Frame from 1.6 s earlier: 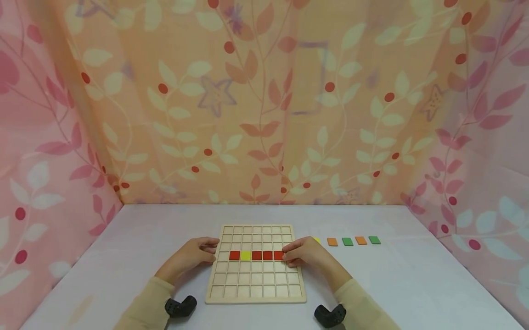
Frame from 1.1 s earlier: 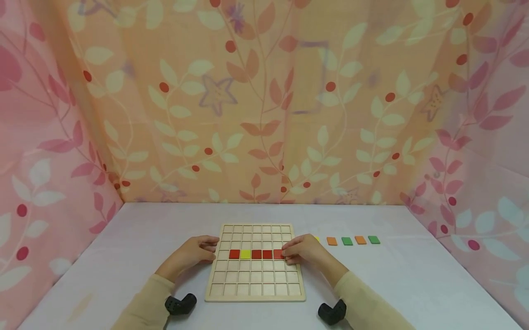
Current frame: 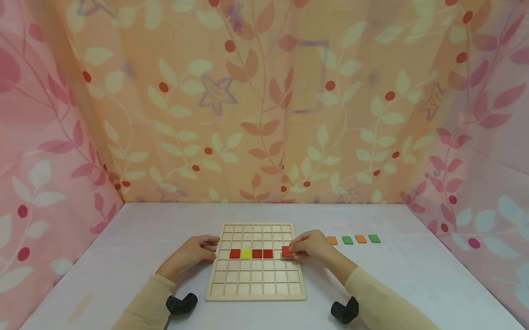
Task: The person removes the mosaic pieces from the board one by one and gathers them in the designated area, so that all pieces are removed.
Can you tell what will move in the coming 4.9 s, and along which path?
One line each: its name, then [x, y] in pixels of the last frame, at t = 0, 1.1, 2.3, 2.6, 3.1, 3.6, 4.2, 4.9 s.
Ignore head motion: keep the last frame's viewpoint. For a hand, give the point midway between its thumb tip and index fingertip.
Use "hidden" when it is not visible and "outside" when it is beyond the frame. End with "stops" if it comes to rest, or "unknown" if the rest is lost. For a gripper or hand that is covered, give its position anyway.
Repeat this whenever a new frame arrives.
red square mosaic tile: [287, 251] [318, 255] stops
right hand: [288, 250] [320, 253] [322, 253] [322, 253] [322, 253] [320, 245] [286, 250] [273, 253]

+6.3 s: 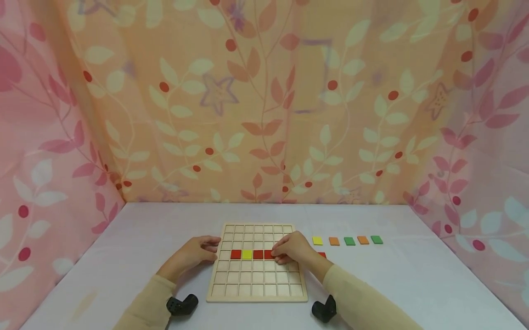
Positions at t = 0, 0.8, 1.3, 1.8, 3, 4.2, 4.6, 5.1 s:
red square mosaic tile: [269, 254] [269, 254] [272, 253] [285, 254] [335, 258] stops
right hand: [270, 253] [269, 252] [271, 251] [286, 251] [336, 256] [341, 253] stops

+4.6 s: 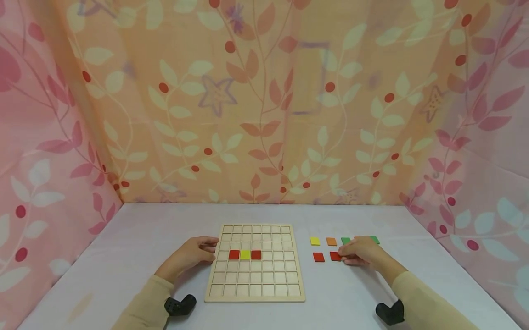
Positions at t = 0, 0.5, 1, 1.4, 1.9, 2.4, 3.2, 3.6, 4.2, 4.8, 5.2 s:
right hand: [339, 252] [341, 252] [338, 256] [332, 248] [290, 249] [268, 251] [259, 254] stops

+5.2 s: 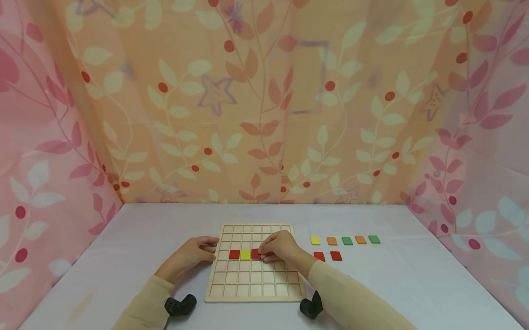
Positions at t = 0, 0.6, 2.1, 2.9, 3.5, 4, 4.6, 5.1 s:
red square mosaic tile: [255, 254] [261, 254] [313, 250] [336, 252] [350, 251] [352, 254] stops
right hand: [256, 252] [262, 252] [314, 249] [339, 248] [351, 251] [354, 252] stops

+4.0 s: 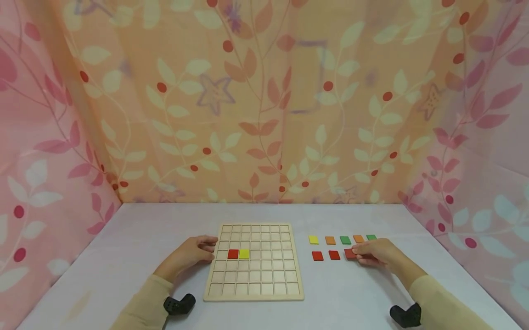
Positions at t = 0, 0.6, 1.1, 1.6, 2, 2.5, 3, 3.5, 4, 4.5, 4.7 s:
right hand: [353, 251] [354, 252] [356, 251] [353, 243] [320, 242] [293, 245] [271, 250] [254, 250] [247, 253] stops

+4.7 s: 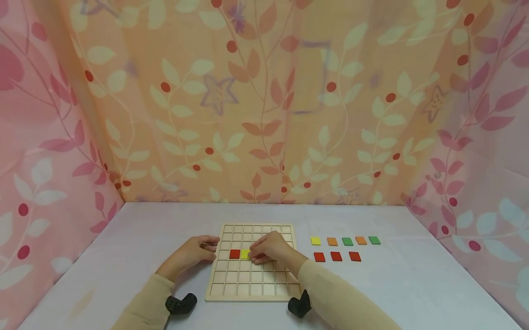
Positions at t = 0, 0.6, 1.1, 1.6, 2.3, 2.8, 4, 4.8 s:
yellow square mosaic tile: [246, 254] [245, 254] [245, 253] [259, 254] [285, 251] [300, 250] [326, 251] [342, 249]
right hand: [246, 254] [247, 251] [246, 250] [260, 251] [287, 248] [302, 248] [329, 249] [345, 246]

